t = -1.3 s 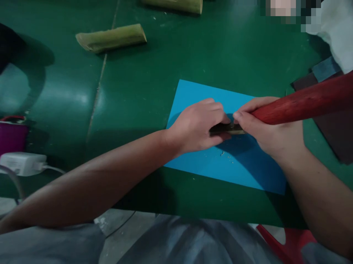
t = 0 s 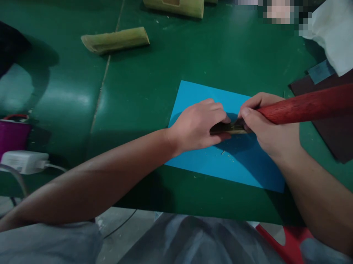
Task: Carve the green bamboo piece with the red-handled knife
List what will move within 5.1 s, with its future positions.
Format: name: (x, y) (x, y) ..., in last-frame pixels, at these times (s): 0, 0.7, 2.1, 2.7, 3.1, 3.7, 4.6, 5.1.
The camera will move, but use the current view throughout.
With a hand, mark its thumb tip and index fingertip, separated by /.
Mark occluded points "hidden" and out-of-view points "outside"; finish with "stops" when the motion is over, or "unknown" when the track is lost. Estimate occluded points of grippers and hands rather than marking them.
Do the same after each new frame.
red-handled carving knife: (301, 107) (302, 96) (275, 157) (272, 161) (269, 159) (272, 154) (278, 140) (276, 136)
split green bamboo piece: (238, 128) (239, 129) (246, 124) (246, 125) (245, 124) (244, 122) (239, 122) (237, 121)
left hand: (227, 134)/(225, 127) (226, 134)/(222, 124) (228, 131)/(224, 126) (228, 131)/(223, 126) (229, 130)/(225, 127) (230, 128)/(225, 126) (228, 125)/(224, 123) (228, 126)/(224, 124)
right hand: (239, 111)/(243, 119) (236, 108)/(246, 107) (236, 140)/(236, 135) (234, 140)/(233, 137) (234, 135)/(231, 135) (237, 133)/(234, 132) (240, 121)/(237, 123) (238, 118)/(236, 120)

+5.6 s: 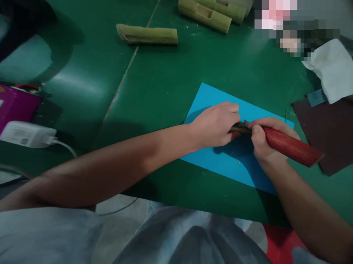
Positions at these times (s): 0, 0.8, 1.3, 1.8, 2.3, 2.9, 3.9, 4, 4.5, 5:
red-handled carving knife: (283, 144) (288, 146) (289, 144) (280, 153) (285, 150) (286, 148) (318, 142) (322, 141) (311, 127) (312, 115)
split green bamboo piece: (246, 129) (246, 129) (245, 128) (245, 128) (244, 129) (244, 128) (252, 130) (251, 129) (246, 129) (250, 141)
left hand: (236, 131)/(232, 129) (236, 132)/(232, 129) (235, 130)/(231, 129) (235, 130)/(231, 130) (235, 131)/(231, 129) (235, 130)/(231, 128) (236, 128)/(239, 124) (235, 128)/(239, 124) (232, 130)/(239, 126) (234, 131)/(243, 128)
right hand: (251, 126)/(248, 127) (253, 127)/(249, 129) (252, 127)/(249, 129) (245, 132)/(245, 134) (249, 133)/(249, 139) (248, 130)/(246, 135) unknown

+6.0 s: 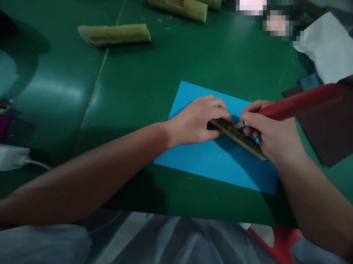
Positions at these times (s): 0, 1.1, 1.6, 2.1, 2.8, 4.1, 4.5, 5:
red-handled carving knife: (292, 106) (287, 106) (289, 106) (292, 105) (297, 110) (292, 114) (266, 140) (212, 50)
split green bamboo piece: (238, 137) (237, 138) (237, 138) (237, 138) (237, 140) (234, 126) (236, 124) (239, 121)
left hand: (219, 129)/(230, 125) (219, 129)/(229, 125) (220, 130)/(229, 125) (220, 130)/(229, 124) (213, 127)/(229, 125) (226, 130)/(235, 102) (255, 164)/(265, 128) (225, 78)/(237, 41)
right hand: (239, 116)/(245, 118) (237, 113)/(245, 119) (240, 117)/(249, 123) (245, 118)/(252, 123) (240, 113)/(247, 118) (242, 109)/(247, 109) (232, 125)/(234, 118) (234, 126)/(243, 111)

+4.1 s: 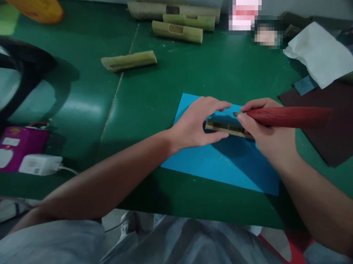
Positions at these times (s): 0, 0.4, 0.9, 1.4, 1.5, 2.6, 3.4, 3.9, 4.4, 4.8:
red-handled carving knife: (282, 117) (261, 141) (203, 75) (193, 96) (191, 99) (201, 123) (199, 119) (205, 116) (199, 113) (200, 117)
split green bamboo piece: (232, 130) (234, 128) (237, 125) (228, 131) (228, 132) (227, 137) (226, 136) (229, 136) (225, 135) (226, 136)
left hand: (225, 134)/(232, 108) (251, 164)/(255, 131) (214, 93)/(221, 66) unknown
right hand: (237, 115)/(242, 114) (229, 129)/(231, 122) (232, 130)/(240, 116) (230, 137)/(231, 128) (229, 137)/(230, 129) (224, 138)/(226, 136) (225, 138)/(227, 135) (224, 136)/(227, 138) stops

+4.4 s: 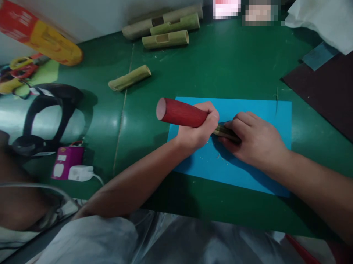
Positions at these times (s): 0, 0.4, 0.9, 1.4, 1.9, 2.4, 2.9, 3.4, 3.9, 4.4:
red-handled carving knife: (186, 115) (189, 119) (183, 114) (185, 117) (184, 112) (190, 106) (186, 116) (188, 117) stops

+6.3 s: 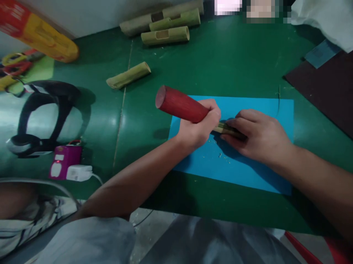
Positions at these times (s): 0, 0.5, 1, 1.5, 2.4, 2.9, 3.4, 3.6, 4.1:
red-handled carving knife: (186, 108) (194, 110) (195, 106) (195, 108) (188, 108) (193, 107) (195, 112) (193, 108) (194, 107)
left hand: (220, 112)/(212, 127) (223, 109)/(216, 124) (224, 114)/(212, 129) (226, 107)/(215, 124) (222, 109)/(213, 124) (223, 108)/(216, 122) (226, 110)/(215, 124) (226, 114)/(212, 128) (224, 107)/(215, 123)

